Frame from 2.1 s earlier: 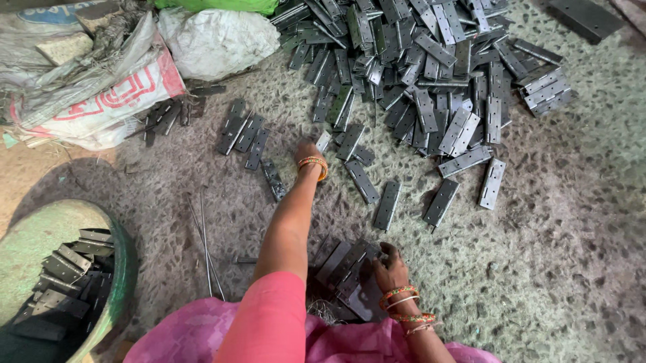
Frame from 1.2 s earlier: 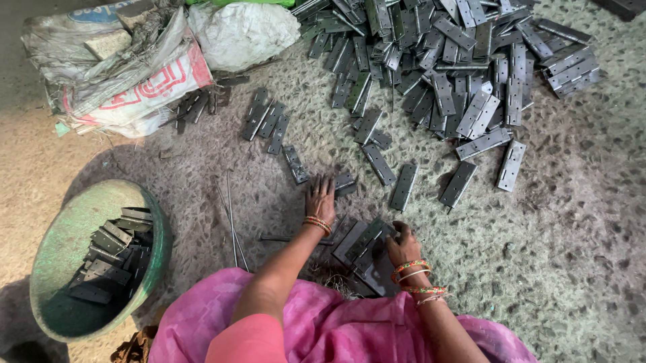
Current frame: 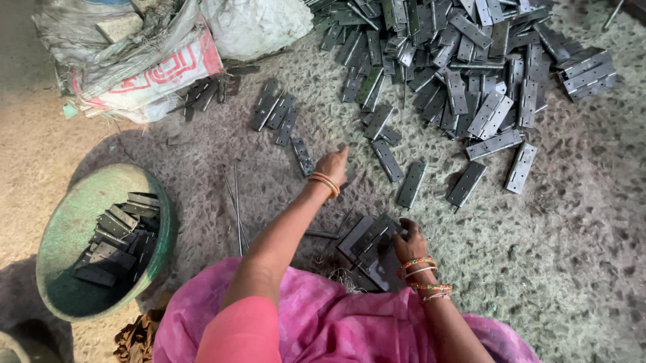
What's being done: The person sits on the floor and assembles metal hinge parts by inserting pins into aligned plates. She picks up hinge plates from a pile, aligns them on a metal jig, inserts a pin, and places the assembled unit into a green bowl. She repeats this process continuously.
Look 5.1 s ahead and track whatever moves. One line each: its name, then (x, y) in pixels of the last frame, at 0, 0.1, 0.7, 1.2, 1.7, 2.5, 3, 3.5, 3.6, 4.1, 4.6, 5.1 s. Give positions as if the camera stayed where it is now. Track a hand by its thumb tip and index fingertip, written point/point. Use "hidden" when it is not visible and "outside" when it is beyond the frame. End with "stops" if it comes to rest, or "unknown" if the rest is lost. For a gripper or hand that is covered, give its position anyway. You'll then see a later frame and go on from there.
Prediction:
dark metal hinge: (347, 171) (330, 171) (110, 222) (110, 222) (110, 222) (110, 222) (110, 222) (110, 222) (110, 222) (110, 222) hidden hidden
dark metal hinge: (303, 156) (303, 156) (303, 156) (300, 153) (290, 157) (322, 180) (311, 168) (328, 170) (329, 171) (176, 158) (114, 219) (114, 219)
left hand: (339, 167)/(344, 152) (318, 160)/(317, 147) (226, 161)/(223, 162) (302, 166)/(291, 162) (288, 166)/(287, 161) (312, 187)/(304, 181) (298, 151)/(293, 149) (329, 168)/(329, 158) (329, 168)/(329, 156) (201, 168)/(197, 170) (340, 157)/(344, 151) (377, 168)/(386, 158)

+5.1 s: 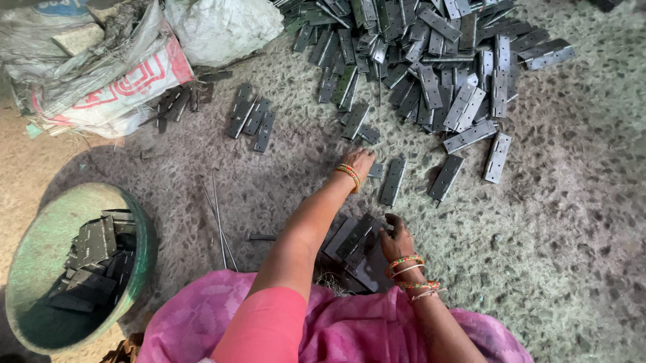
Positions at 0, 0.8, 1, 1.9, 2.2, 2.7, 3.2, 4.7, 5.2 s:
dark metal hinge: (372, 167) (341, 181) (341, 179) (337, 168) (323, 163) (96, 235) stops
dark metal hinge: (393, 182) (393, 182) (393, 182) (393, 182) (393, 182) (393, 182) (395, 169) (345, 163) (344, 168)
left hand: (364, 166)/(371, 155) (334, 191)/(330, 167) (338, 188)/(330, 169) (338, 170)/(330, 174) (321, 163)/(311, 165) (195, 165)/(198, 171) (390, 184)/(384, 169) (354, 165)/(350, 163) (346, 168)/(344, 168)
right hand: (382, 228)/(389, 216) (382, 224)/(389, 212) (381, 225)/(388, 212) (381, 224)/(388, 212) (382, 223)/(389, 212) (379, 225)/(386, 213) (395, 218)/(406, 207) (389, 213)/(399, 202) (387, 212)/(397, 202)

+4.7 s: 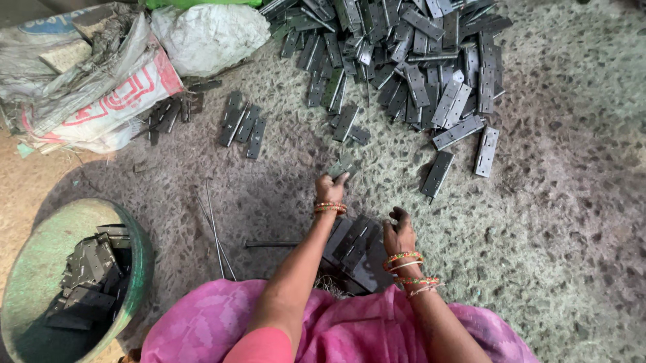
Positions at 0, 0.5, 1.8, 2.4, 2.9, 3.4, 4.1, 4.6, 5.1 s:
dark metal hinge: (341, 172) (340, 178) (67, 292) stops
dark metal hinge: (345, 123) (345, 123) (345, 123) (346, 144) (343, 157) (340, 171) (346, 159) (342, 172) (337, 186)
left hand: (350, 174)/(346, 172) (342, 177)/(340, 178) (328, 130)/(322, 132) (342, 157)/(336, 151) (324, 176)/(320, 160) (332, 180)/(331, 170) (337, 178)/(338, 169) (339, 182)/(339, 183) (343, 184)/(341, 176)

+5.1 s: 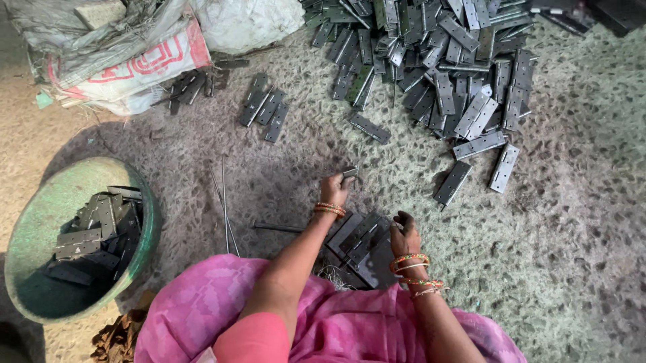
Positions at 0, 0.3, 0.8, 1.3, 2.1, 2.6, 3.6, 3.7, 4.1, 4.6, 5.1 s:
dark metal hinge: (349, 173) (353, 171) (227, 130) (70, 225) stops
dark metal hinge: (276, 122) (276, 122) (276, 122) (276, 122) (279, 121) (279, 118) (196, 114) (143, 128) (98, 187) stops
dark metal hinge: (270, 106) (270, 106) (270, 106) (270, 106) (270, 106) (270, 106) (270, 106) (270, 106) (270, 106) (274, 93) (278, 113)
left hand: (354, 173)/(353, 165) (357, 174)/(357, 170) (233, 136)/(229, 137) (229, 130)/(227, 126) (276, 132)/(270, 134) (276, 131)/(273, 128) (191, 123)/(190, 127) (144, 133)/(144, 136) (243, 111)/(243, 112) (273, 108)/(269, 107) (279, 101)/(281, 105)
right hand: (394, 223)/(401, 212) (393, 224)/(400, 213) (394, 220)/(401, 211) (395, 222)/(401, 212) (399, 224)/(406, 213) (404, 217)/(412, 208) (410, 213)/(420, 208) (410, 214)/(418, 208) (404, 212)/(406, 208) (412, 216)/(412, 213) (410, 215)/(414, 211)

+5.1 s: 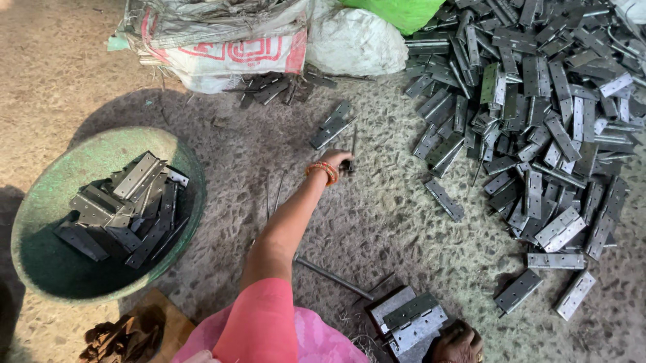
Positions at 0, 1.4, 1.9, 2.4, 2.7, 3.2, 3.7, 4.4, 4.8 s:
dark metal hinge: (348, 161) (346, 172) (366, 150) (361, 193) (423, 238) (437, 284) (347, 171) (127, 175) (127, 175)
left hand: (355, 151)/(354, 155) (350, 175)/(344, 176) (348, 169)/(348, 162) (358, 204)/(357, 207) (399, 253)/(397, 247) (414, 287)/(411, 280) (326, 179)/(329, 180) (317, 179)/(311, 182) (319, 136)/(317, 131)

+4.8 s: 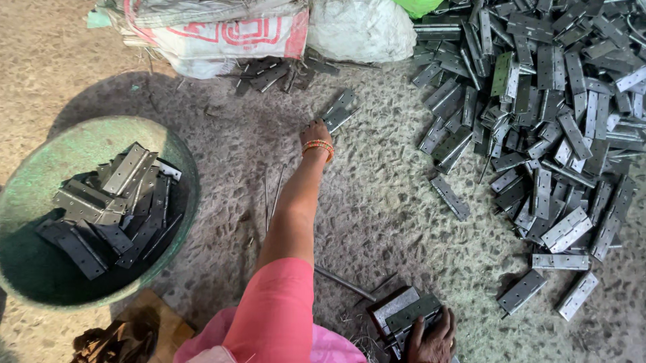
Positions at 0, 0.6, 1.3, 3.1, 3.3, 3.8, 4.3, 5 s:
dark metal hinge: (334, 121) (331, 151) (343, 215) (299, 177) (234, 133) (85, 215) stops
dark metal hinge: (341, 102) (341, 102) (341, 102) (341, 102) (341, 102) (341, 102) (340, 93) (304, 187)
left hand: (321, 127)/(319, 122) (321, 156)/(318, 149) (339, 204)/(345, 195) (297, 170)/(287, 171) (225, 138)/(222, 136) (289, 142)/(283, 145) (333, 103)/(330, 95) (296, 185)/(297, 182)

